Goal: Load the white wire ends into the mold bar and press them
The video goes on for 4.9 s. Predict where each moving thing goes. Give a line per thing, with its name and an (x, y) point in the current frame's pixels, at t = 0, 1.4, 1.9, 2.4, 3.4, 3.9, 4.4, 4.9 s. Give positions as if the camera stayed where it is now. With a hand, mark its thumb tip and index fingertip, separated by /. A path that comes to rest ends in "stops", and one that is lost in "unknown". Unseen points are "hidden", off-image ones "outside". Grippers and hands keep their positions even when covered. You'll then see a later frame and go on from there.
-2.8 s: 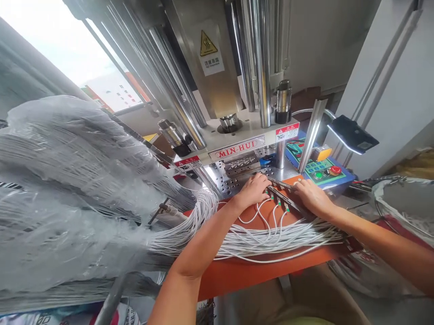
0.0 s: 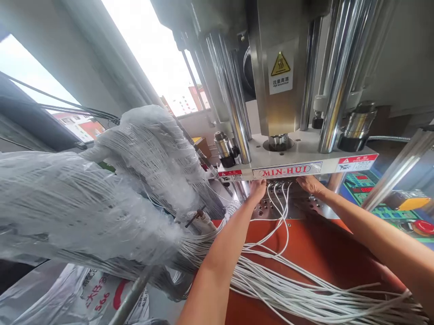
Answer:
dark metal mold bar: (281, 181) (284, 180) (283, 185) (285, 187) (285, 187) (285, 187) (294, 180) (292, 180)
small bunch of white wires: (279, 200) (283, 200) (272, 191) (283, 205) (283, 205) (283, 205) (276, 192) (286, 192)
left hand: (264, 180)/(268, 180) (274, 192)/(279, 188) (294, 206)/(297, 193) (322, 261)/(311, 255) (322, 299)/(312, 297) (335, 292)/(324, 266) (296, 201)/(293, 186) (288, 199)/(289, 188)
right hand: (297, 180)/(289, 180) (297, 187)/(284, 181) (313, 209)/(300, 201) (341, 284)/(321, 275) outside (339, 284)/(335, 289) (312, 191)/(296, 180) (309, 190)/(292, 179)

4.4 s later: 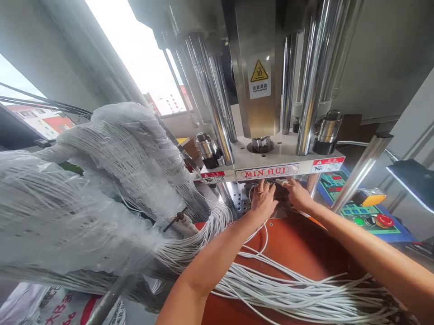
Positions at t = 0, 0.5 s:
small bunch of white wires: (259, 193) (268, 193)

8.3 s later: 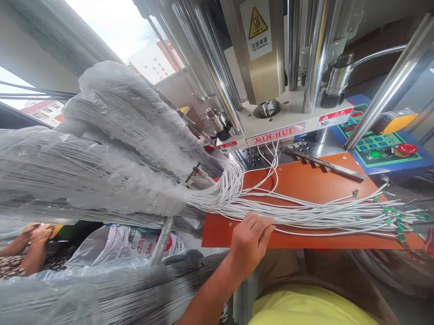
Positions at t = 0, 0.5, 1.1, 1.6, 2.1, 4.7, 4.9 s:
small bunch of white wires: (324, 199) (324, 202) (309, 192) (311, 182) (321, 197) (304, 181) (304, 181)
left hand: (272, 232)/(278, 227) (295, 201)/(294, 197) (285, 188)/(290, 187) (285, 196)/(288, 195) (320, 222)/(316, 215) (320, 177)/(311, 178) (317, 176)/(313, 183)

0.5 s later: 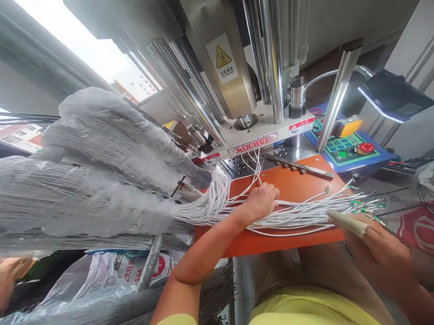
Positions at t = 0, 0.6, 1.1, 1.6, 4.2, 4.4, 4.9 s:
dark metal mold bar: (300, 167) (300, 167) (300, 167) (300, 167) (301, 168) (298, 166) (290, 170)
small bunch of white wires: (300, 202) (286, 195) (282, 186) (288, 199) (279, 186) (281, 185) (281, 190)
left hand: (277, 204)/(276, 201) (268, 193)/(272, 192) (264, 201)/(268, 200) (293, 222)/(292, 216) (293, 180)/(288, 182) (292, 179)/(291, 186) (294, 184)/(290, 188)
right hand: (345, 234)/(335, 218) (292, 214)/(288, 209) (297, 204)/(291, 192) (285, 194)/(276, 186) (328, 178)/(313, 171) (317, 169)/(308, 167) (301, 182)/(300, 179)

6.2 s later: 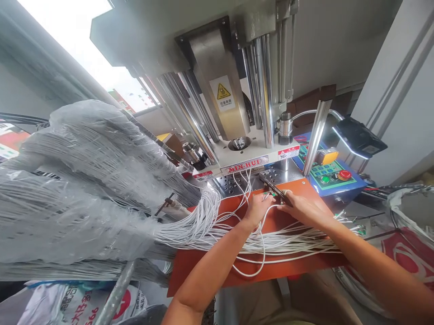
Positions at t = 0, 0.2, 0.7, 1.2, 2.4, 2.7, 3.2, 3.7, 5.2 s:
left hand: (274, 196)/(275, 202) (278, 198)/(276, 202) (278, 199)/(277, 203) (280, 197)/(276, 201) (268, 189)/(267, 189) (269, 195)/(271, 196) (268, 195)/(272, 195) (269, 195)/(270, 192) (265, 189)/(266, 190)

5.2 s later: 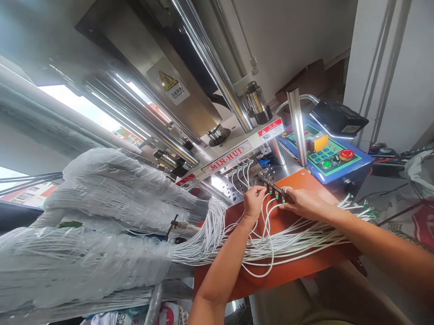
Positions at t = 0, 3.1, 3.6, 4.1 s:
dark metal mold bar: (239, 166) (246, 163) (250, 170) (295, 174)
dark metal mold bar: (279, 190) (292, 191) stops
small bunch of white wires: (241, 178) (209, 183) (100, 222) hidden
left hand: (264, 191)/(266, 190) (246, 176)/(251, 181) (185, 193)/(189, 197) (221, 203)/(223, 199)
right hand: (282, 206)/(288, 200) (247, 156)/(248, 158) (261, 169)/(265, 168) (317, 176)/(325, 177)

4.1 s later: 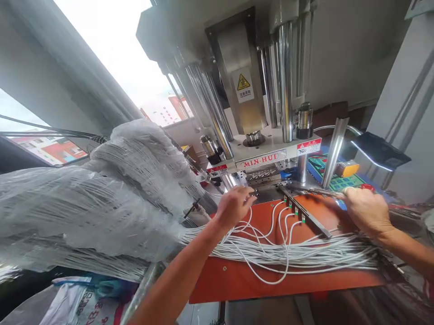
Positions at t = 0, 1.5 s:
dark metal mold bar: (317, 191) (304, 202)
dark metal mold bar: (304, 212) (271, 180)
small bunch of white wires: (283, 219) (272, 201)
left hand: (250, 197)/(252, 194) (261, 187)/(263, 179)
right hand: (341, 198)/(349, 202) (283, 186)/(280, 181)

